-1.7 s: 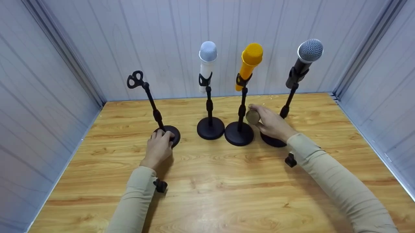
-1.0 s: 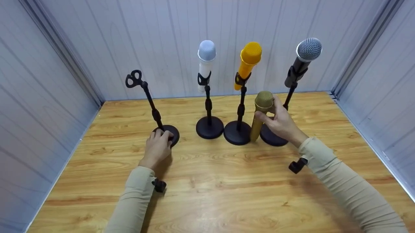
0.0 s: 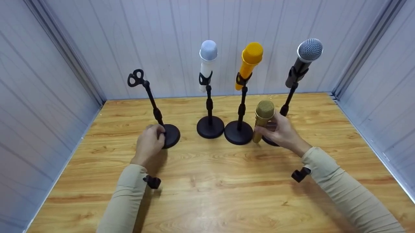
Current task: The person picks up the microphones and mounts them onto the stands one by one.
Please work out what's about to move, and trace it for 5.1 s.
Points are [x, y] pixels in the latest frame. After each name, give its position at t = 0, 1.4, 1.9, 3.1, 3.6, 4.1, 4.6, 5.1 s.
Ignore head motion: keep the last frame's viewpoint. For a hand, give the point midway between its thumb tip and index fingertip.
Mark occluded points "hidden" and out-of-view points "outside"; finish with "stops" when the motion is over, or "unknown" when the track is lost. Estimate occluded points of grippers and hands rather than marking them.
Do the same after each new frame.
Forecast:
gold microphone: [262, 120] [264, 122] [267, 122] [269, 118] [272, 116] [271, 110] [276, 85] hidden
black microphone stand: [158, 115] [165, 119] [179, 125] [214, 135] [226, 135] [237, 137] [237, 137] hidden
left hand: [162, 131] [168, 115] [181, 122] [217, 134] [229, 136] [238, 138] [239, 138] unknown
right hand: [255, 121] [257, 122] [259, 122] [262, 117] [264, 115] [262, 111] [264, 83] unknown

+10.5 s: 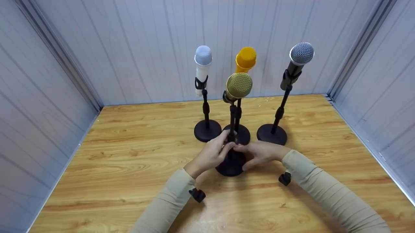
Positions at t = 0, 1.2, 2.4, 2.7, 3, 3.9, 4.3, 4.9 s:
left hand: [234, 136] [233, 129] [235, 130] [235, 128] [236, 126] [237, 126] [236, 125] [234, 129]

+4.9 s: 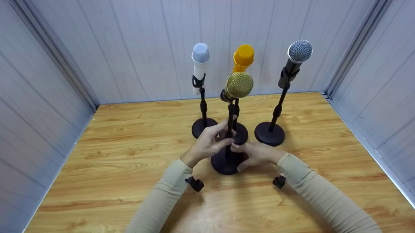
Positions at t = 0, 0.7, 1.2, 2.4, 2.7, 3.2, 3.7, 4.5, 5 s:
right hand: [232, 157] [232, 158] [233, 158] [225, 159] [226, 162] stops

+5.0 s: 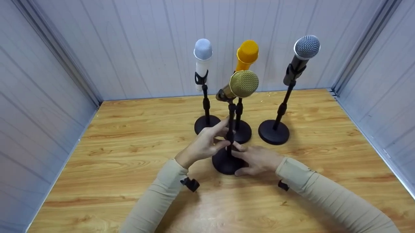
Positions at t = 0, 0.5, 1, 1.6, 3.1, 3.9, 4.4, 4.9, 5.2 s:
gold microphone: [238, 87] [238, 87] [237, 93] [233, 96] [235, 102] stops

